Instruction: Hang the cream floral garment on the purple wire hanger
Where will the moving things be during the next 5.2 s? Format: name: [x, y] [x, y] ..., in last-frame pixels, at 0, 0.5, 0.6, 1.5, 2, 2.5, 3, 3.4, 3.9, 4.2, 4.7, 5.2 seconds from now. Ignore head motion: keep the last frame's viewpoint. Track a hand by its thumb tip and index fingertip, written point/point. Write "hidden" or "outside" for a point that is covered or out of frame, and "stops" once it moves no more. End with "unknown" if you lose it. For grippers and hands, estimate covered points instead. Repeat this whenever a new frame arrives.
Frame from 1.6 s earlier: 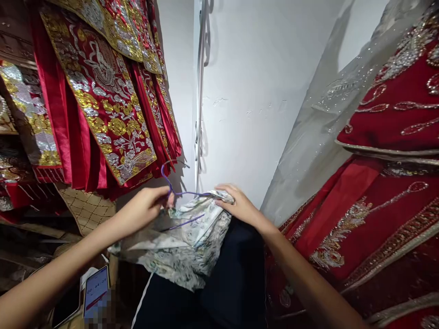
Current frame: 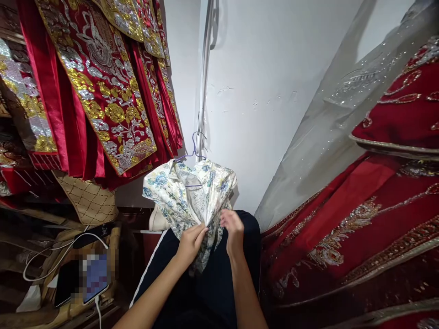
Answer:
cream floral garment: [194, 201] [196, 202] [198, 203] [197, 211] [198, 213] [201, 208] [202, 212] [196, 225] [186, 240] [193, 247] [212, 249] [185, 240]
purple wire hanger: [194, 164] [194, 164] [194, 164] [194, 164] [194, 164] [194, 164] [203, 173] [198, 171] stops
left hand: [206, 233]/[211, 233] [196, 213]/[201, 206] [193, 198]/[197, 189] [193, 172]/[194, 172] [194, 172]/[194, 175] [195, 206]/[188, 210] [185, 168]/[181, 164] [155, 184]/[155, 188] [196, 244]/[193, 244] [217, 315]/[234, 292] [189, 257]/[177, 263] [171, 242]/[167, 248]
right hand: [224, 215]/[219, 212] [197, 228]/[202, 233] [197, 233]/[203, 238] [199, 171]/[196, 165] [197, 172]/[198, 176] [225, 161]/[223, 166] [242, 207]/[234, 205] [229, 220]/[228, 214] [199, 217]/[187, 221] [200, 235]/[191, 218] [229, 219]/[216, 214] [205, 187]/[200, 179]

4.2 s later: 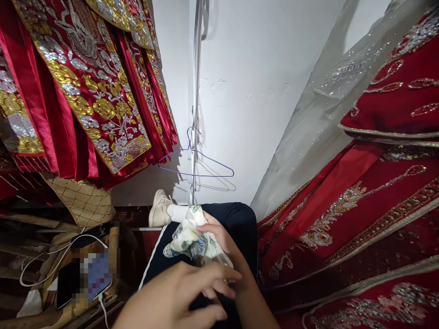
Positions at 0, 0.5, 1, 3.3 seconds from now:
cream floral garment: [193, 238] [211, 238] [185, 232] [197, 199]
left hand: [220, 296]/[235, 275] [190, 247]/[178, 254] [172, 235]/[167, 241] [151, 160]/[165, 167]
right hand: [200, 226]/[190, 211] [227, 209]/[215, 205] [202, 181]/[197, 173] [232, 171]/[228, 184]

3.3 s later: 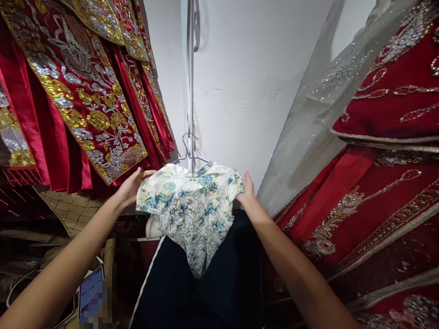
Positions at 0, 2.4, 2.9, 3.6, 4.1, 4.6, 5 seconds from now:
cream floral garment: [195, 208] [190, 203] [185, 208] [191, 206] [189, 207] [192, 210] [194, 214]
purple wire hanger: [189, 163] [183, 164] [188, 164] [186, 176] stops
left hand: [147, 170]/[161, 175] [176, 214]/[171, 205] [177, 228]/[177, 220] [192, 238]/[189, 228] [196, 237]/[194, 244] [187, 200]/[188, 189] [192, 174]/[190, 180]
right hand: [230, 178]/[226, 191] [217, 184]/[214, 158] [198, 211]/[194, 227] [191, 225]/[193, 239] [197, 199]/[198, 205] [196, 171]/[195, 178] [193, 180]/[191, 187]

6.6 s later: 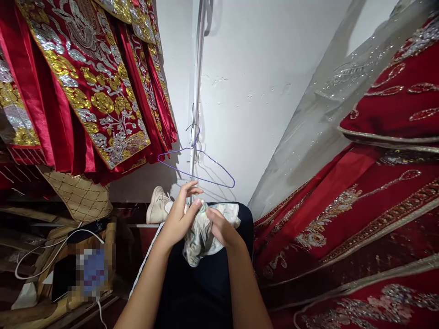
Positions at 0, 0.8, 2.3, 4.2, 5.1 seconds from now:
cream floral garment: [204, 230] [182, 224] [190, 215] [173, 251] [192, 187]
purple wire hanger: [195, 165] [195, 165] [206, 164] [152, 215] [188, 141]
left hand: [201, 203]/[202, 188] [150, 219]/[142, 228] [179, 161]/[180, 159] [172, 221]/[187, 225] [170, 178]/[174, 168]
right hand: [204, 210]/[194, 213] [204, 183]/[202, 185] [213, 193]/[207, 194] [214, 240]/[202, 223] [241, 143]/[234, 148]

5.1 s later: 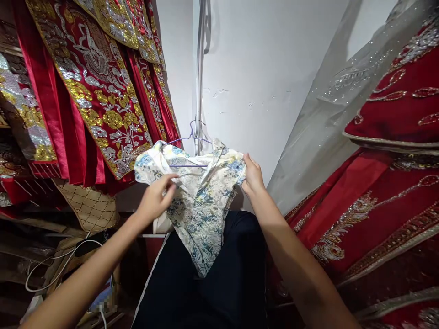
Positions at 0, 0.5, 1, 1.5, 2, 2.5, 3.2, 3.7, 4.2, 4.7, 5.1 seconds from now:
cream floral garment: [198, 196] [203, 206] [195, 202] [203, 205] [201, 211] [203, 209] [207, 212] [212, 236] [206, 243] [179, 286] [171, 283]
purple wire hanger: [192, 154] [196, 172] stops
left hand: [175, 188]/[179, 178] [202, 229]/[199, 236] [203, 218]/[197, 215] [204, 164]/[193, 159] [201, 177]/[193, 169] [201, 204]/[198, 185] [179, 170]/[181, 170] [193, 210]/[188, 204] [217, 238]/[220, 242] [193, 254]/[200, 230] [181, 247]/[191, 236]
right hand: [245, 151]/[238, 156] [254, 194]/[251, 190] [199, 226]/[199, 236] [203, 230]/[211, 246] [207, 180]/[203, 173] [223, 155]/[221, 162] [256, 215]/[260, 222] [249, 219]/[254, 229] [175, 298]/[181, 285] [189, 245]/[186, 226] [186, 239]/[189, 240]

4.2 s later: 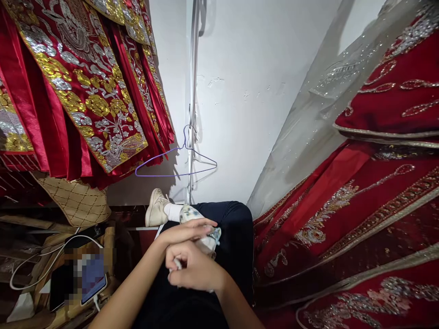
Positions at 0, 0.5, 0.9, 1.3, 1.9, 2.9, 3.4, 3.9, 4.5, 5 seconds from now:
cream floral garment: [200, 233] [175, 274] [166, 272] [168, 256] [179, 231] [185, 210] [187, 211] [194, 206] [198, 198] [195, 198]
purple wire hanger: [180, 163] [180, 163] [180, 163] [180, 163] [180, 163] [180, 163] [197, 164] [194, 161] [189, 154] [190, 157]
left hand: [211, 228]/[214, 231] [188, 244]/[195, 221] [176, 238]/[186, 227] [177, 208]/[183, 195] [151, 213]/[151, 218] [146, 183]/[148, 184] [162, 163]/[164, 169] [158, 165]/[157, 171] [152, 159]/[151, 163] [158, 162]/[156, 170]
right hand: [170, 286]/[176, 273] [184, 236]/[181, 218] [181, 230]/[184, 230] [173, 225]/[175, 236] [203, 202]/[205, 199] [210, 185]/[213, 189] [210, 189]/[205, 176] [231, 178]/[232, 163] [227, 158]/[222, 164] [232, 155]/[221, 162]

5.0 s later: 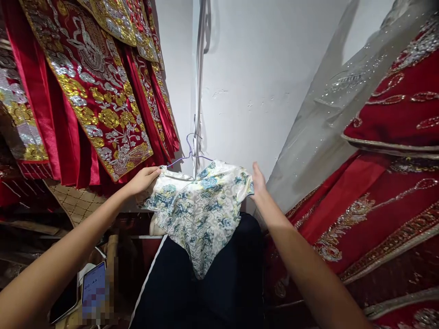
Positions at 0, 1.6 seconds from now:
left hand: [163, 171]/[161, 179] [176, 201]/[170, 195]
right hand: [237, 165]/[225, 172] [211, 183]/[210, 156]

